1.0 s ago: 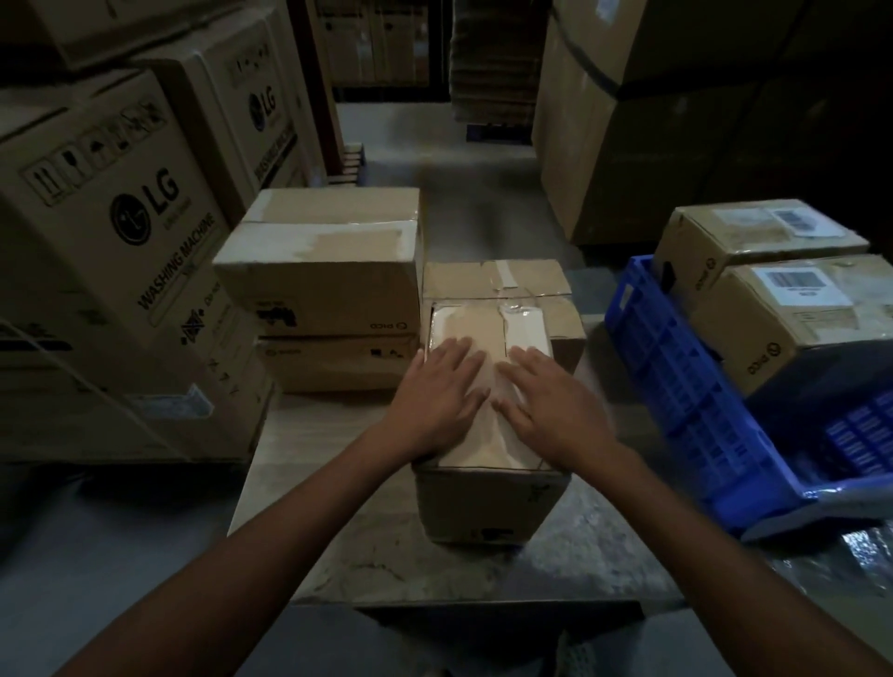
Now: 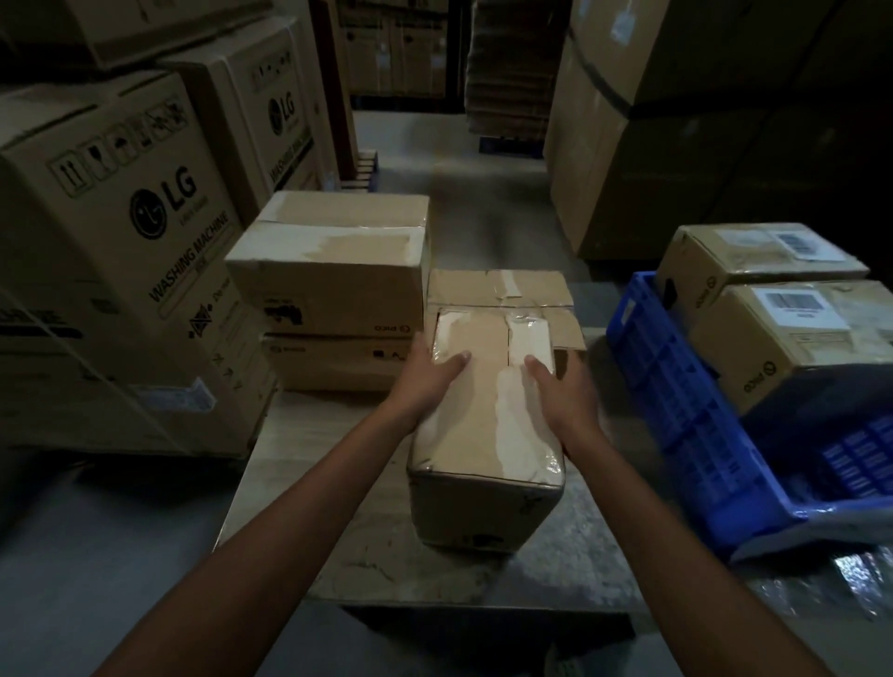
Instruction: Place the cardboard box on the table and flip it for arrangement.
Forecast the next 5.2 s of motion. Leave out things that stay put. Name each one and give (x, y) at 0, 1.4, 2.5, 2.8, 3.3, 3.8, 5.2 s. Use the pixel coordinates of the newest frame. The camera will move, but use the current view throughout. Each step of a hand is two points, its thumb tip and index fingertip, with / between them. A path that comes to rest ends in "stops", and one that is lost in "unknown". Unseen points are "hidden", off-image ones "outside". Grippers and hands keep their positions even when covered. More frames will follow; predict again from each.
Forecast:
brown cardboard box with torn white patches: (487, 426) (500, 499) (487, 459) (485, 465) (485, 465) (485, 465) (618, 484)
left hand: (468, 351)/(426, 332) (401, 403)/(412, 417) (441, 427)/(435, 393) (476, 456)/(465, 380) (476, 422)/(476, 374) (482, 410)/(488, 364) (549, 470)/(523, 440)
right hand: (527, 358)/(553, 348) (584, 430)/(556, 442) (547, 446)/(551, 431) (503, 453)/(506, 408) (491, 437)/(499, 392) (490, 417)/(496, 380) (675, 470)/(677, 439)

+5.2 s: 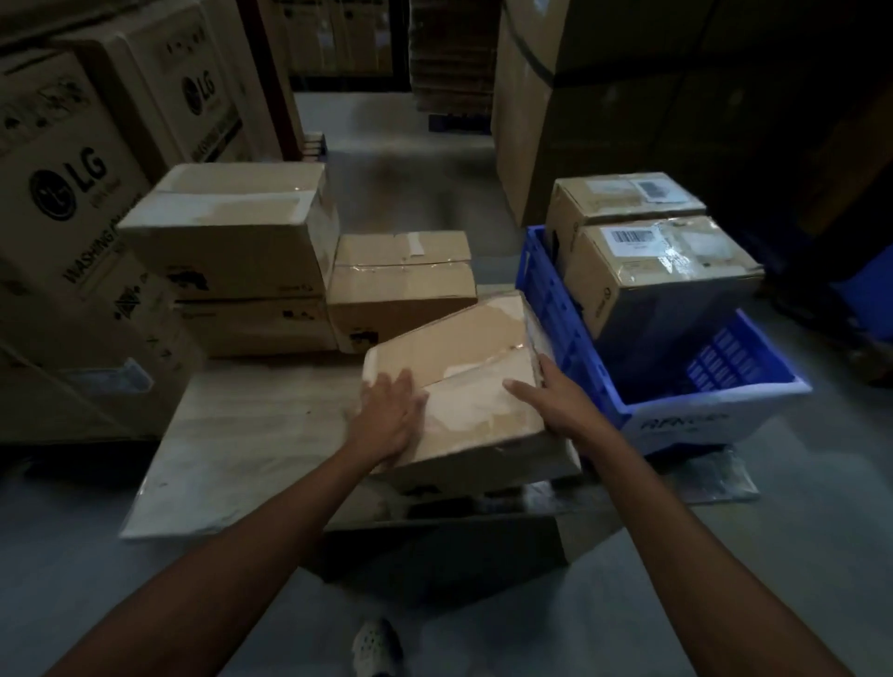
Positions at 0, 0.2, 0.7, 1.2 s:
brown cardboard box with torn white patches: (467, 395) (462, 419) (455, 364) (424, 220)
left hand: (420, 393)/(405, 373) (402, 413)/(376, 390) (381, 365)/(360, 346) (384, 251)/(358, 196)
right hand: (503, 374)/(524, 357) (530, 408)/(541, 388) (526, 360)/(553, 332) (487, 210)/(513, 195)

